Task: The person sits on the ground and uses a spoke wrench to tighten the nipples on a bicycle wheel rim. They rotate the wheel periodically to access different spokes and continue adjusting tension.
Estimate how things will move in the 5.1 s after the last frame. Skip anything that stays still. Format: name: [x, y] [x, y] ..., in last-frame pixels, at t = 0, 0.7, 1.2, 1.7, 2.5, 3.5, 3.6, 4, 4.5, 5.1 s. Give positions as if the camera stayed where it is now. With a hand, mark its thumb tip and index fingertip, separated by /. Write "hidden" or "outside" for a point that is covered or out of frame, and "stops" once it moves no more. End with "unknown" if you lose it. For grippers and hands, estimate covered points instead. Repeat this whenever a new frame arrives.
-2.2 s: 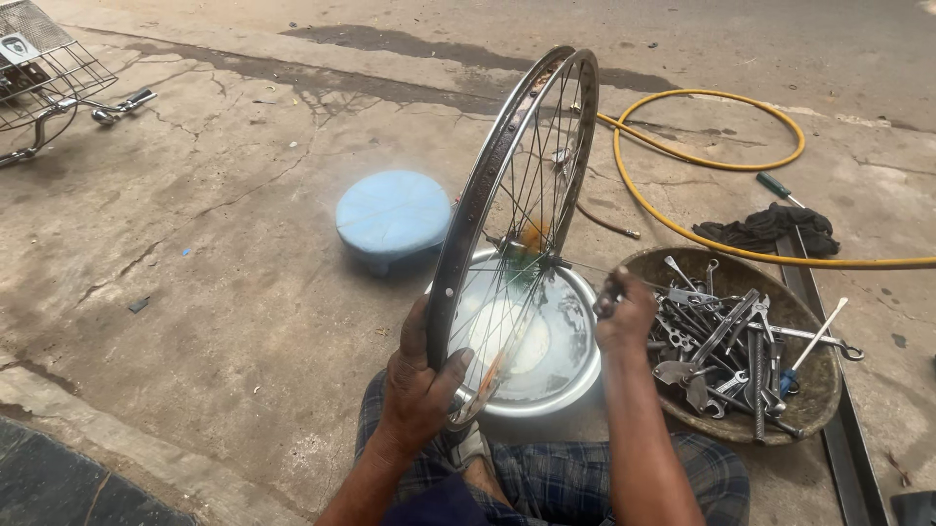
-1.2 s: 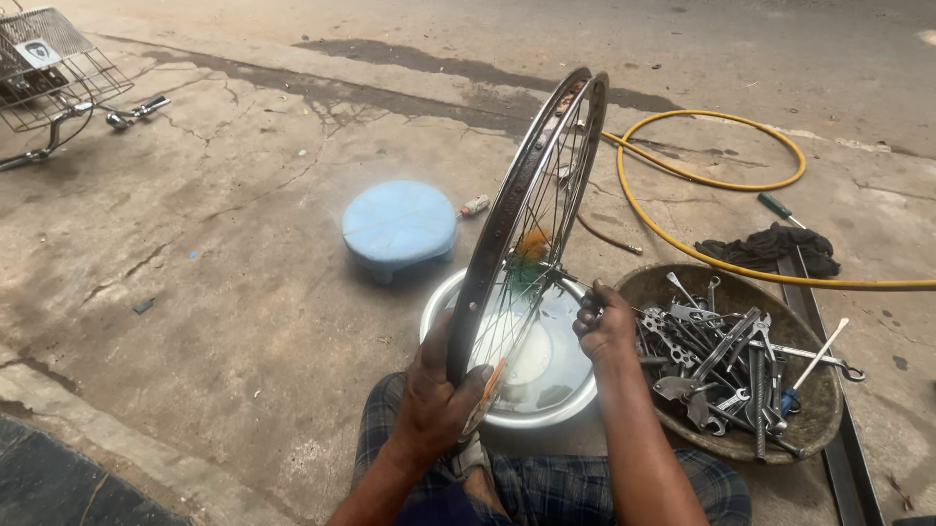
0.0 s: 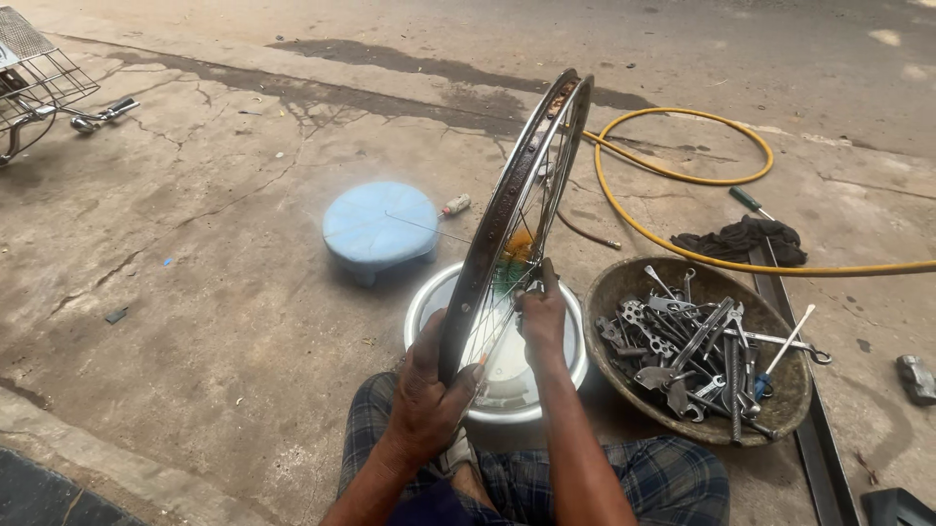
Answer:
metal spoked bicycle wheel: [513, 262] [547, 268] [554, 255] [532, 272] [530, 255] [518, 258] stops
round metal spoke wrench: hidden hidden hidden [523, 435] [471, 398] [462, 398] [465, 400] [457, 394] [451, 393] [467, 395]
thin loose wire spoke: [446, 235] [458, 236] [386, 285] [309, 339] stops
left hand: [478, 367]/[454, 305] [475, 235]/[483, 236] [368, 228]/[376, 224] [476, 298]/[451, 227] [462, 317]/[434, 248] stops
right hand: [525, 302]/[552, 267] [578, 141]/[578, 140] [540, 115]/[552, 117] [525, 420]/[516, 413] [473, 408]/[470, 384] [469, 402]/[467, 390] [472, 405]/[466, 394] [445, 396]/[456, 399] [451, 399]/[468, 401] [456, 401]/[468, 386]

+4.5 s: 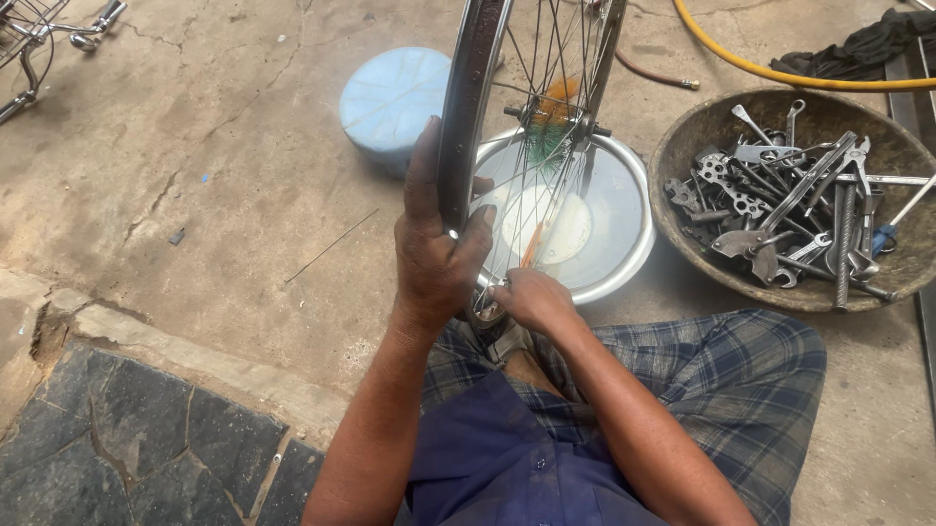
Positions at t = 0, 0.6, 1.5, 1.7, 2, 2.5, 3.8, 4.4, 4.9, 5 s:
round metal spoke wrench: [499, 288] [516, 289] [506, 293] [501, 292] [505, 286] [527, 289] [522, 304] [520, 293] [529, 302] [531, 300]
left hand: [486, 218]/[433, 130] [482, 213]/[427, 130] [483, 216]/[430, 135] [483, 219]/[433, 135] [486, 223]/[434, 139] [483, 223]/[431, 138] [504, 23]/outside [478, 46]/outside [480, 62]/outside [489, 61]/outside
right hand: [499, 295]/[519, 294] [503, 297]/[517, 279] [516, 291]/[510, 279] [508, 285]/[499, 277] [514, 274]/[508, 263] [538, 281]/[533, 271] [522, 300]/[518, 293] [522, 292]/[518, 294] [527, 289]/[525, 285] [537, 297]/[533, 289]

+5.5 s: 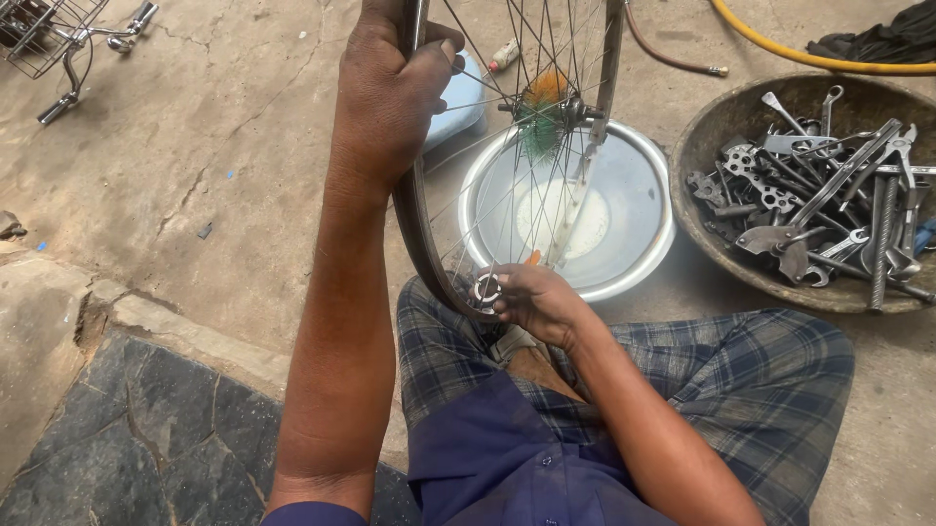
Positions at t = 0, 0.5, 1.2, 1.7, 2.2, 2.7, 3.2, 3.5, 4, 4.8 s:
metal spoked bicycle wheel: [538, 111] [539, 114] [537, 102] [541, 109] [546, 102] [550, 101] [594, 44] [589, 128] [578, 101] [574, 105]
left hand: [437, 49]/outside [447, 51]/outside [459, 44]/outside [501, 267]/[502, 268] [502, 287]/[486, 274] [500, 267]/[486, 256] [508, 259]/[501, 249] [507, 237]/[505, 228] [488, 265]/[509, 275] [499, 278]/[502, 273]
right hand: [497, 279]/[484, 272] [469, 287]/[482, 293] [490, 291]/[476, 271] [485, 287]/[512, 255] [485, 257]/[512, 232] [492, 247]/[511, 225] [509, 217]/[524, 203] [513, 238]/[525, 216] [495, 288]/[502, 261] [504, 292]/[502, 265]

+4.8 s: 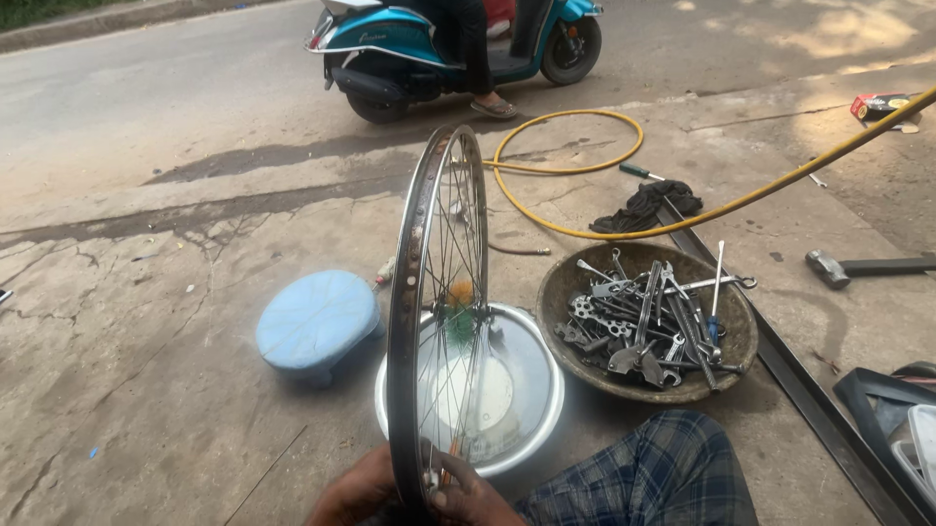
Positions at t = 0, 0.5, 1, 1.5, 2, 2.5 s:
metal spoked bicycle wheel: [453, 311] [442, 320] [443, 328] [448, 332] [454, 327] [452, 325]
round metal spoke wrench: [434, 476] [414, 492] [407, 501] [466, 482] [476, 484] [455, 464]
left hand: [432, 472]/[433, 467] [401, 458]/[402, 457] [396, 353]/[334, 299] [398, 359]/[335, 313] [399, 359]/[348, 317] [401, 357]/[351, 315]
right hand: [440, 485]/[431, 459] [418, 481]/[412, 470] [419, 484]/[409, 483] [471, 473]/[466, 464] [477, 482]/[474, 471] [456, 456]/[457, 447]

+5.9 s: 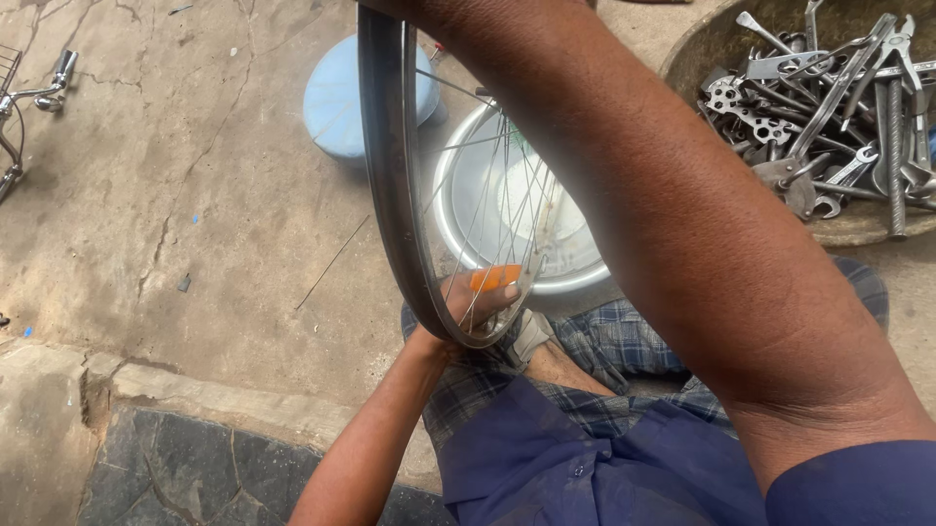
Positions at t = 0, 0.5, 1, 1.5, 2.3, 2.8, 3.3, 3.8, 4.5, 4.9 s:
metal spoked bicycle wheel: [505, 105] [506, 123] [503, 118] [514, 150] [517, 152] [512, 145] [517, 139] [504, 139] stops
round metal spoke wrench: hidden hidden hidden [551, 204] [478, 328] [474, 324] [474, 314] [499, 316] [475, 318] [481, 318]
left hand: [512, 292]/[512, 284] [493, 290]/[507, 296] [491, 275]/[502, 267] [395, 208]/[285, 116] [395, 243]/[311, 180] [399, 235]/[308, 177] [406, 237]/[311, 177] [385, 237]/[291, 176] [383, 238]/[295, 180] [376, 241]/[279, 180]

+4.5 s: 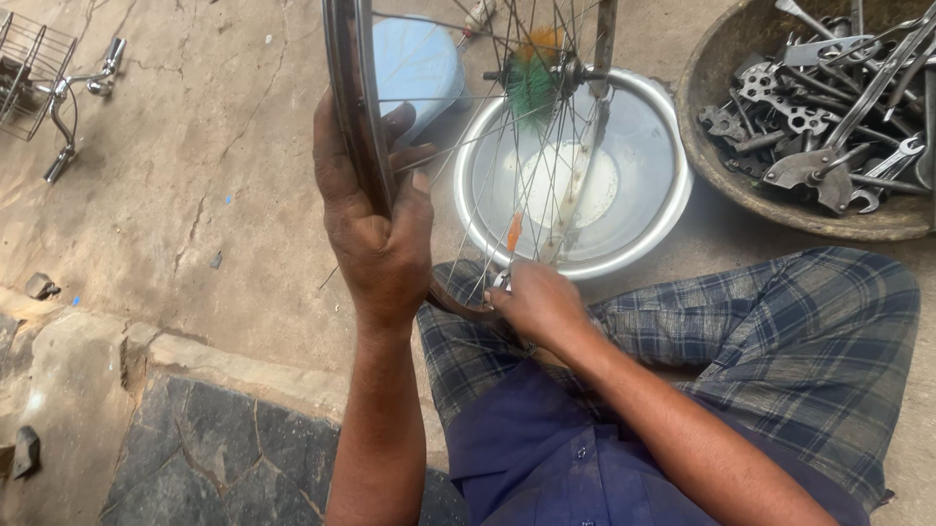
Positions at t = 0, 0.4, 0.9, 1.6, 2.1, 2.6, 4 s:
metal spoked bicycle wheel: [529, 76] [527, 80] [525, 70] [525, 84] [527, 75] [517, 90] [528, 75]
round metal spoke wrench: [500, 283] [507, 284] [517, 280] [510, 283] [502, 283] [499, 288] [485, 296]
left hand: [410, 181]/[327, 113] [403, 184]/[313, 115] [425, 206]/[342, 145] [447, 229]/[366, 180] [445, 231]/[365, 174] [449, 234]/[368, 186] [481, 292]/[505, 278]
right hand: [493, 299]/[518, 301] [501, 303]/[517, 285] [518, 276]/[517, 266] [514, 272]/[516, 266] [500, 282]/[508, 276] [499, 280]/[508, 280] [492, 299]/[489, 265]

